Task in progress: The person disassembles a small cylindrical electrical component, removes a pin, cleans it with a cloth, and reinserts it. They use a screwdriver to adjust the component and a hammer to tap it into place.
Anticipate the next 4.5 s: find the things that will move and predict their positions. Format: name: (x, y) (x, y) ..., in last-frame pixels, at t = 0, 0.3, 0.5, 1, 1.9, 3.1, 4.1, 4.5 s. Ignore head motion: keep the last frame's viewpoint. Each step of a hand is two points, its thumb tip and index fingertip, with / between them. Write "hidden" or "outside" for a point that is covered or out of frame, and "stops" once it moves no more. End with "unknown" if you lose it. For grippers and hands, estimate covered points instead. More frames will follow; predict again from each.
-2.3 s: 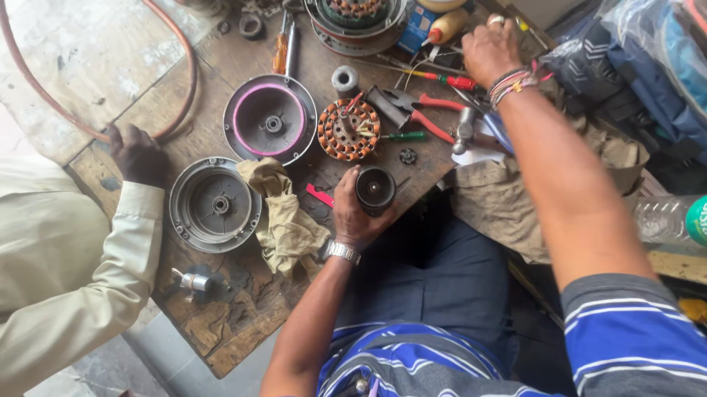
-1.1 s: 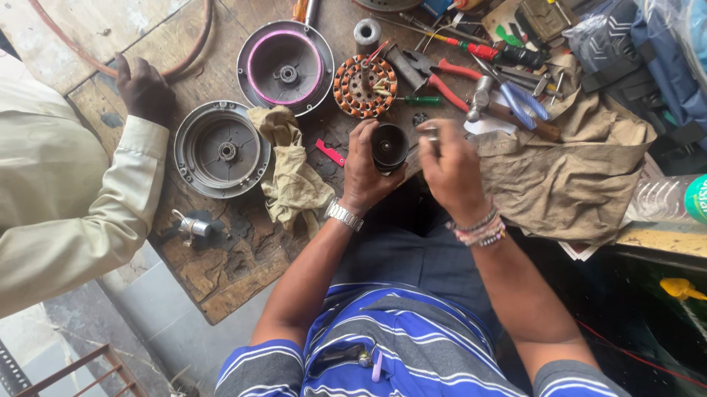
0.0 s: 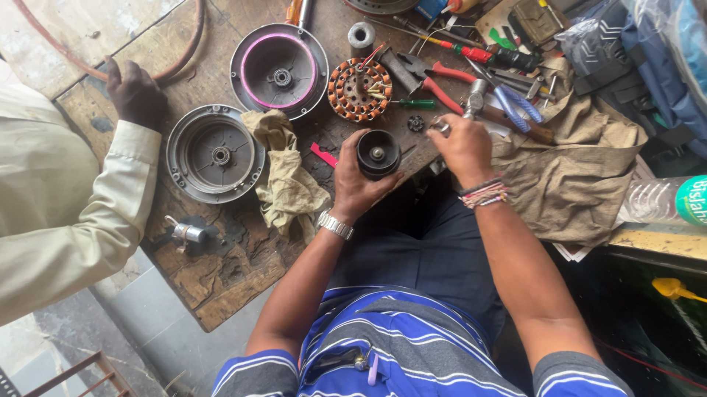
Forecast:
black round cup-shaped component: (378, 153) (377, 153) (380, 151) (392, 154) (394, 145) (393, 147) (395, 146) (420, 134)
silver tubular socket wrench: (441, 128) (428, 117) (451, 120) (435, 151) (449, 182) (430, 162) (432, 140) (430, 145)
left hand: (399, 174)/(366, 131) (397, 172)/(364, 131) (403, 171)/(370, 127) (366, 131)/(405, 137) (360, 127)/(401, 122) (365, 130)/(398, 129) (363, 128)/(401, 127) (415, 176)/(362, 118)
right hand: (426, 131)/(438, 119) (420, 125)/(430, 113) (425, 116)/(430, 122) (406, 148)/(408, 139) (439, 188)/(468, 179) (424, 173)/(425, 154) (404, 171)/(436, 119) (411, 160)/(451, 104)

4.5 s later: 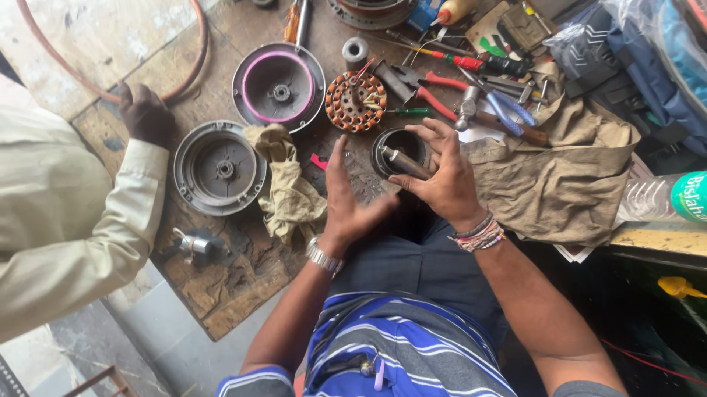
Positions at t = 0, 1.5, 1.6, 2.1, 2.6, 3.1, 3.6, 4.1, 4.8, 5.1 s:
black round cup-shaped component: (398, 153) (382, 155) (381, 154) (374, 149) (356, 134) (348, 146) (366, 149) (364, 150) (328, 146) (349, 163)
silver tubular socket wrench: (407, 164) (409, 145) (409, 145) (413, 142) (452, 135) (438, 122) stops
small metal pin with prongs: hidden hidden hidden hidden hidden (359, 152) hidden hidden (419, 142) (410, 140)
left hand: (395, 195)/(340, 140) (403, 177)/(378, 126) (400, 176)/(376, 124) (394, 168)/(370, 121) (377, 145)/(346, 111) (319, 133)/(359, 133) (350, 140)/(368, 143) (350, 141)/(363, 144) (298, 135)/(341, 135) (323, 145)/(364, 153)
right hand: (391, 179)/(426, 123) (395, 152)/(409, 112) (391, 149)/(406, 107) (387, 140)/(407, 104) (438, 137)/(469, 121) (440, 134)/(439, 126) (381, 172)/(381, 132) (376, 171)/(382, 141) (416, 153)/(427, 131) (401, 146)/(425, 121)

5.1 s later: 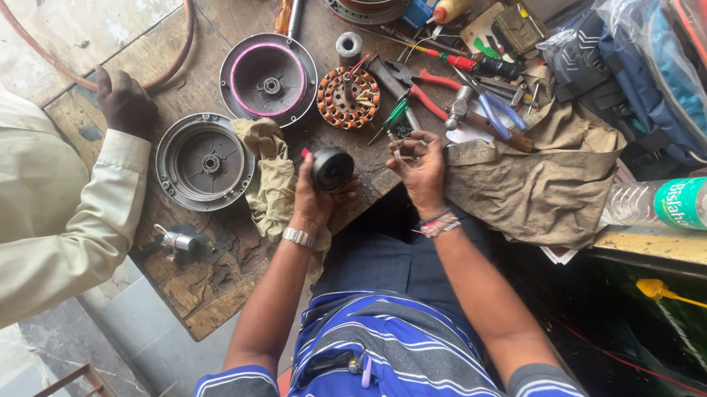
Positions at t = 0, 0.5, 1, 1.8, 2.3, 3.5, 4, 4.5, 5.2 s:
black round cup-shaped component: (333, 170) (331, 177) (342, 173) (339, 172) (340, 174) (334, 174) (330, 175) (330, 176) (348, 179)
small metal pin with prongs: (395, 149) (403, 158) (414, 156) (411, 157) (409, 158) (373, 163) (379, 158) (390, 154) (381, 150)
left hand: (305, 152)/(349, 160) (299, 160)/(348, 165) (312, 157)/(357, 161) (311, 156)/(356, 160) (311, 157)/(358, 164) (304, 159)/(353, 164) (299, 161)/(348, 165) (298, 161)/(349, 166) (318, 171)/(361, 171)
right hand: (386, 156)/(411, 129) (396, 164)/(421, 139) (411, 163)/(432, 140) (405, 163)/(426, 141) (404, 163)/(425, 142) (395, 150)/(409, 143) (377, 161)/(381, 153) (383, 156)/(391, 152) (390, 163)/(393, 160)

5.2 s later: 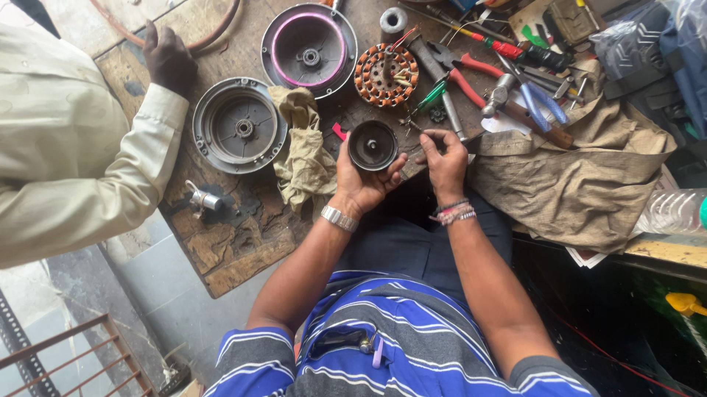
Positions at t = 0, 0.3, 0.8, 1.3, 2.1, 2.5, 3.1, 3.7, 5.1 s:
black round cup-shaped component: (372, 146) (386, 150) (387, 154) (382, 146) (383, 137) (391, 138) (328, 111) (360, 154) (529, 160)
large khaki cloth: (572, 176) (572, 176) (572, 176) (572, 176) (572, 176) (572, 176) (572, 176) (572, 176) (588, 159)
left hand: (343, 133)/(387, 138) (358, 136)/(396, 146) (360, 137)/(401, 152) (355, 132)/(399, 147) (357, 122)/(394, 134) (364, 121)/(403, 134) (289, 101)/(337, 101) (332, 139)/(366, 139) (524, 125)/(541, 146)
right hand: (419, 131)/(423, 128) (400, 157)/(403, 142) (417, 143)/(419, 139) (428, 133)/(433, 128) (407, 156)/(388, 128) (414, 154)/(397, 123) (366, 184)/(370, 151) (474, 186)/(471, 159) (521, 205)/(543, 162)

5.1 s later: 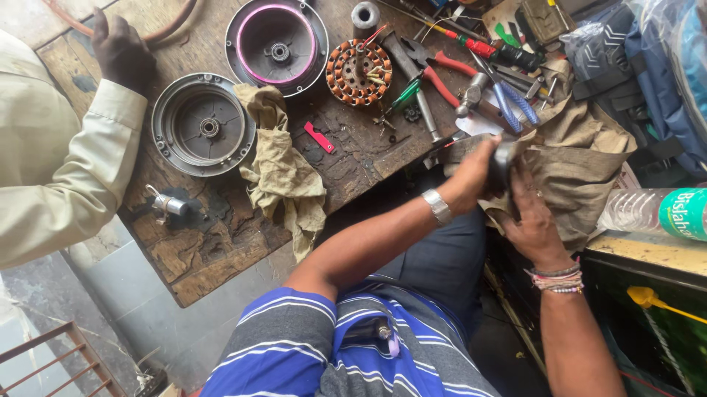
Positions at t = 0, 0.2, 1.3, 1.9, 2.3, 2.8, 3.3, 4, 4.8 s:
black round cup-shaped component: (500, 168) (447, 129) (345, 170) (356, 162) (356, 157) (353, 165) (344, 162) (345, 167) (367, 149)
red and yellow screwdriver: (463, 41) (463, 41) (463, 41) (457, 21) (498, 27) (460, 77) stops
long metal T-handle tool: hidden hidden hidden hidden hidden (455, 39) (448, 38) (522, 152) (434, 202)
large khaki cloth: (558, 165) (548, 171) (551, 189) stops
left hand: (496, 132)/(512, 153) (427, 104)/(457, 122) (328, 143)/(350, 149) (329, 143)/(362, 143) (332, 139)/(359, 142) (330, 145)/(354, 146) (313, 145)/(358, 149) (316, 147)/(354, 153) (339, 126)/(371, 140)
right hand: (493, 214)/(515, 171) (537, 199)/(522, 181) (476, 117)/(477, 108) (456, 28)/(452, 28) (423, 9)/(424, 5) (501, 14)/(495, 10) (455, 45)/(454, 21) (525, 172)/(527, 149) (458, 235)/(465, 218)

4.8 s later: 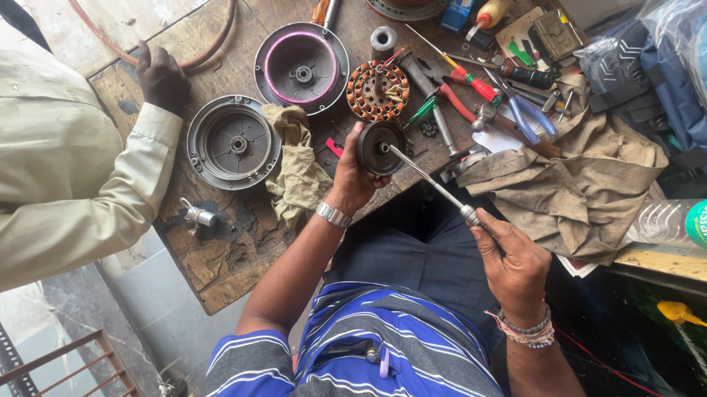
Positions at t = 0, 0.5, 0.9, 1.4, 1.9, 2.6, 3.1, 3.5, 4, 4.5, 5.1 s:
black round cup-shaped component: (381, 148) (385, 154) (382, 152) (401, 150) (405, 147) (390, 150) (391, 147) (389, 152) (387, 147) (389, 145) (389, 153)
long metal T-handle tool: (447, 195) (446, 203) (446, 204) (432, 198) (427, 193) (409, 192) (413, 191) (410, 197) (408, 193) (408, 179) (407, 196)
left hand: (354, 125)/(386, 139) (370, 124)/(386, 149) (366, 121)/(384, 147) (380, 152)/(388, 108) (381, 143)/(394, 116) (373, 146)/(379, 99) (370, 146)/(378, 102) (368, 152)/(381, 101) (360, 144)/(377, 103) (369, 137)/(379, 109) (364, 150)/(393, 104)
right hand: (473, 227)/(479, 209) (472, 239)/(472, 220) (476, 240)/(473, 222) (451, 222)/(445, 206) (431, 215)/(435, 189) (422, 206)/(412, 187) (435, 200)/(416, 183) (417, 207)/(407, 189) (417, 208)/(419, 175) (414, 209)/(418, 181) (426, 198)/(399, 183)

